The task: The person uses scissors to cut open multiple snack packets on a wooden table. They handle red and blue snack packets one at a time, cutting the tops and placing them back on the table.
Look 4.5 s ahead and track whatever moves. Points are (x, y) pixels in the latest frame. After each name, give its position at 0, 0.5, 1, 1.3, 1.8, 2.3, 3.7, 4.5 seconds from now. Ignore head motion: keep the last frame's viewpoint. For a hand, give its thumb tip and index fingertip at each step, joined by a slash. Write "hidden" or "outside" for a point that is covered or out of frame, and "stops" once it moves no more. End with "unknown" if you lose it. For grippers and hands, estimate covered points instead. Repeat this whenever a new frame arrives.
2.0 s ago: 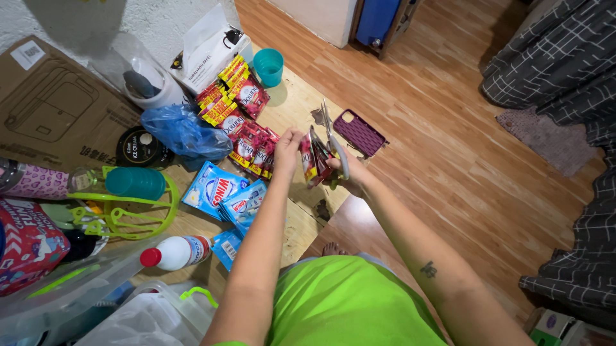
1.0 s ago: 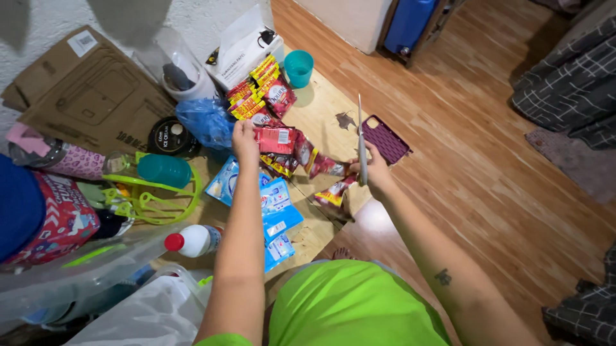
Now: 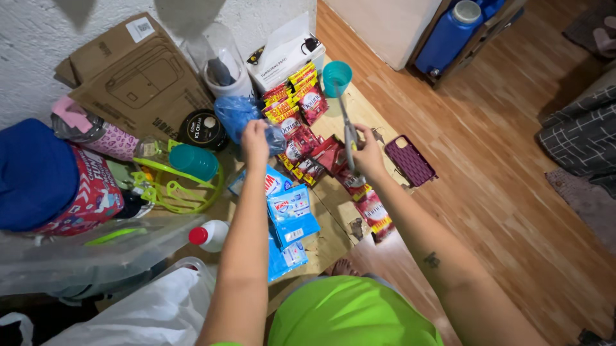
grey-handled scissors: (348, 131) (370, 119) (432, 112) (410, 146) (400, 155) (404, 129) (417, 141) (421, 173)
strip of red Downy sachets: (356, 185) (362, 183) (389, 177) (377, 183) (370, 161) (366, 159) (375, 159) (364, 145)
left hand: (261, 108)/(262, 111) (338, 187)/(334, 177) (386, 178)/(389, 175) (363, 136)/(372, 135) (346, 104)/(366, 106) (363, 174)/(365, 162) (381, 153)/(383, 132) (367, 145)/(371, 116)
right hand: (342, 151)/(352, 126) (361, 140)/(372, 116) (411, 133)/(432, 110) (397, 152)/(407, 133) (389, 172)/(396, 152) (381, 138)/(401, 123) (397, 156)/(414, 135) (412, 191)/(411, 169)

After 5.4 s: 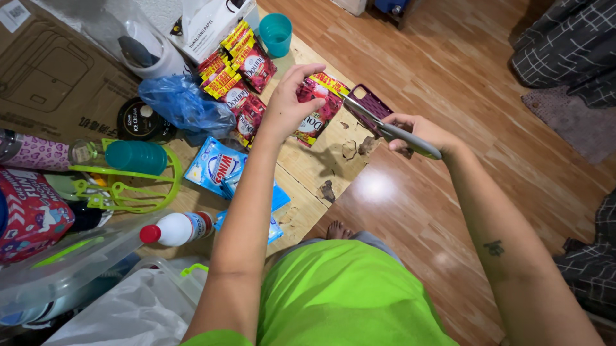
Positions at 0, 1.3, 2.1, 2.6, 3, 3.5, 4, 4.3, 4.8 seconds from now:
strip of red Downy sachets: (321, 106) (320, 104) (322, 106) (324, 106) (324, 106) (329, 112) (327, 114) (332, 117) (336, 118)
left hand: (322, 104)/(322, 69) (321, 101)/(321, 65) (323, 103)/(324, 68) (326, 104)/(326, 68) (324, 103)/(327, 71) (328, 109)/(334, 75) (327, 112)/(334, 79) (332, 115)/(338, 81) (335, 119)/(342, 85)

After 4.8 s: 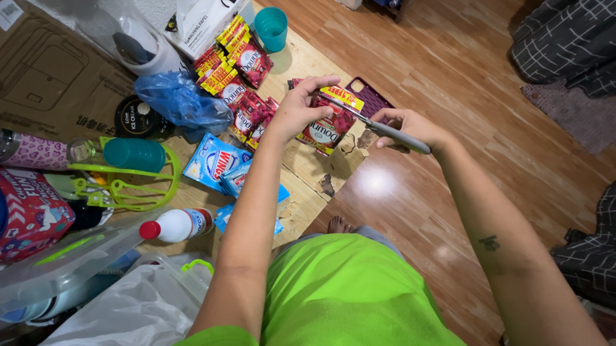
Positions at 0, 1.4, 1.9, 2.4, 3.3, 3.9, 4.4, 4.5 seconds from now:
grey-handled scissors: (372, 125) (365, 89) (364, 91) (349, 113) (364, 90) (383, 109) (397, 127) (396, 126)
strip of red Downy sachets: (334, 113) (324, 100) (322, 104) (323, 112) (325, 117) (321, 109) stops
single red Downy sachet: hidden (322, 148) (304, 163) stops
left hand: (333, 114)/(339, 80) (326, 131)/(326, 101) (309, 114)/(302, 112) (321, 98)/(299, 89) (324, 112)/(321, 85) (320, 105)/(320, 72) (323, 102)/(323, 67) (324, 103)/(324, 68)
right hand: (376, 147)/(371, 128) (351, 106)/(357, 88) (351, 112)/(357, 92) (343, 133)/(345, 109) (344, 110)/(357, 84) (376, 131)/(375, 108) (401, 148)/(392, 130) (399, 147)/(390, 130)

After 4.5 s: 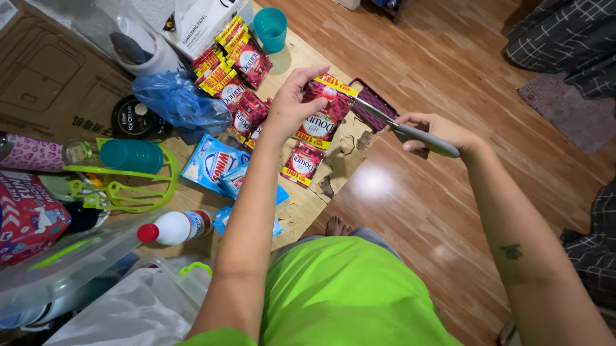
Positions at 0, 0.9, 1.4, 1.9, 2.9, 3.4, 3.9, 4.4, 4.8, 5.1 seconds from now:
grey-handled scissors: (398, 128) (403, 132) (402, 131) (398, 131) (395, 133) (392, 131) (388, 130) (385, 129) stops
strip of red Downy sachets: (325, 108) (332, 105) (335, 106) (337, 109) (337, 112) (341, 114) (342, 116) (345, 118) stops
left hand: (326, 105)/(327, 68) (331, 103)/(336, 65) (335, 104)/(340, 64) (335, 109)/(340, 69) (336, 114)/(344, 76) (339, 116)/(346, 77) (342, 117)/(348, 78) (345, 119)/(351, 79) stops
right hand: (402, 149)/(392, 131) (407, 155)/(397, 131) (406, 153)/(396, 131) (402, 152)/(393, 130) (399, 154)/(390, 132) (396, 154)/(388, 132) (391, 152)/(384, 130) (387, 151)/(382, 129) stops

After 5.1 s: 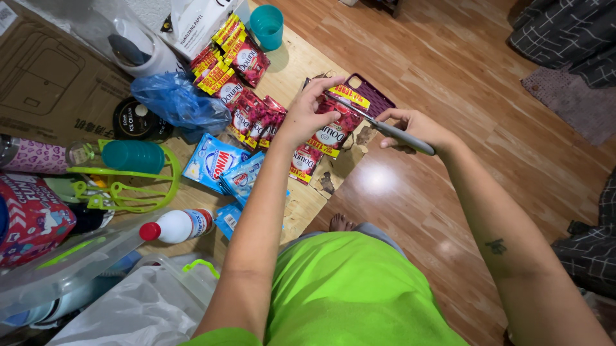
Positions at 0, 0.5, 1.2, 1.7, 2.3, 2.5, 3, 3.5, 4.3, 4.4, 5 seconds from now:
grey-handled scissors: (377, 125) (396, 123) (362, 92) (360, 101) (367, 111) (397, 112) (403, 114) (406, 114) (397, 114) (397, 115) (391, 116)
strip of red Downy sachets: (341, 115) (317, 89) (327, 100) (327, 111) (323, 110) (315, 102) (319, 100) (318, 100) (322, 105) stops
single red Downy sachet: hidden (313, 127) (312, 151) (292, 157) stops
left hand: (339, 118)/(343, 79) (316, 113)/(310, 73) (317, 139)/(313, 103) (309, 91)/(318, 97) (324, 100)/(318, 72) (321, 99)/(315, 67) (324, 105)/(323, 65) (321, 103)/(320, 63) (326, 107)/(328, 67) stops
right hand: (380, 146)/(375, 127) (393, 141)/(388, 117) (342, 107)/(354, 92) (342, 121)/(351, 100) (361, 134)/(360, 105) (399, 134)/(388, 109) (410, 135)/(397, 116) (412, 135)/(401, 119) (403, 134)/(393, 118) (403, 135)/(393, 118) (397, 137)/(389, 119)

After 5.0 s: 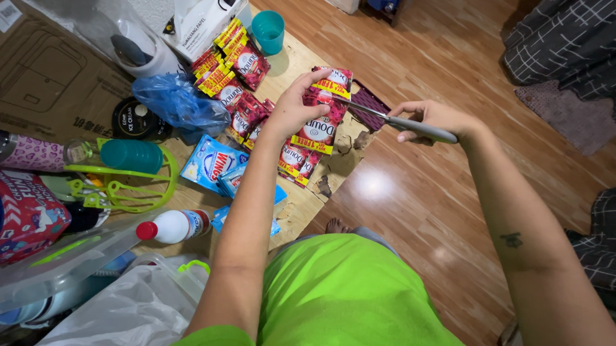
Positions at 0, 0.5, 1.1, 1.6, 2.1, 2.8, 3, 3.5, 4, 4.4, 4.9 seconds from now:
grey-handled scissors: (392, 120) (390, 122) (389, 123) (388, 124) (383, 130) (377, 130) (383, 131) (391, 109) (375, 102) (378, 104) (362, 110)
strip of red Downy sachets: (324, 110) (327, 110) (332, 112) (331, 110) (335, 113) (339, 98) (331, 94) (329, 100) (335, 108) (332, 110) (329, 116)
single red Downy sachet: hidden hidden hidden hidden hidden (332, 140) (325, 136) (325, 141) (323, 153) (295, 153) hidden
left hand: (328, 113)/(331, 71) (331, 115)/(334, 73) (333, 118)/(337, 76) (331, 116)/(337, 79) (333, 126)/(344, 91) (337, 128)/(349, 92) (330, 125)/(338, 86) (330, 130)/(339, 97) (327, 143)/(335, 107) (303, 137)/(306, 111) (327, 107)/(325, 101)
right hand: (398, 141)/(389, 123) (396, 143)/(388, 124) (393, 144)/(385, 125) (393, 145)/(384, 127) (389, 149)/(380, 133) (381, 150)/(376, 135) (388, 151)/(379, 133) (381, 120)/(380, 108) (357, 122)/(360, 100) (362, 125)/(365, 101) (349, 133)/(353, 110)

